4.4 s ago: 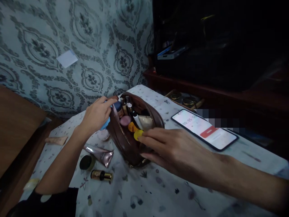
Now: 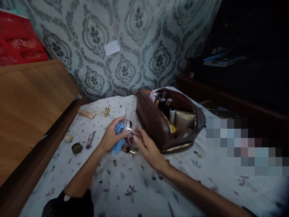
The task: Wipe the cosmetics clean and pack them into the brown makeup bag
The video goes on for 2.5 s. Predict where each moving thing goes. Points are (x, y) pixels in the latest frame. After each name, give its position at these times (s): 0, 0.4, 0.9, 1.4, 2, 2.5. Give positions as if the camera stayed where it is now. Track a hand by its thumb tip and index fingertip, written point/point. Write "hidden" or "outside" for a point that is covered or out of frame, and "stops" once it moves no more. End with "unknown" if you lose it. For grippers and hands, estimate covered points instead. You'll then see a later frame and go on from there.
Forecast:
blue cleaning cloth: (119, 137) (106, 152) (109, 152) (112, 155) (110, 156) (113, 155)
round pale pink cosmetic jar: (128, 126) (113, 140) (116, 146) (118, 148) (121, 151) (120, 154)
small black and gold bottle: (129, 150) (120, 145) (123, 134) (132, 143) stops
left hand: (130, 131)/(126, 118) (116, 146)/(113, 132) (120, 155)/(115, 136) (118, 156)/(119, 138) (107, 149)/(110, 146) (109, 141)/(117, 139)
right hand: (134, 137)/(132, 128) (121, 151)/(122, 155) (118, 146)/(114, 139) (118, 159)/(118, 141) (116, 162)/(117, 144) (120, 156)/(118, 144)

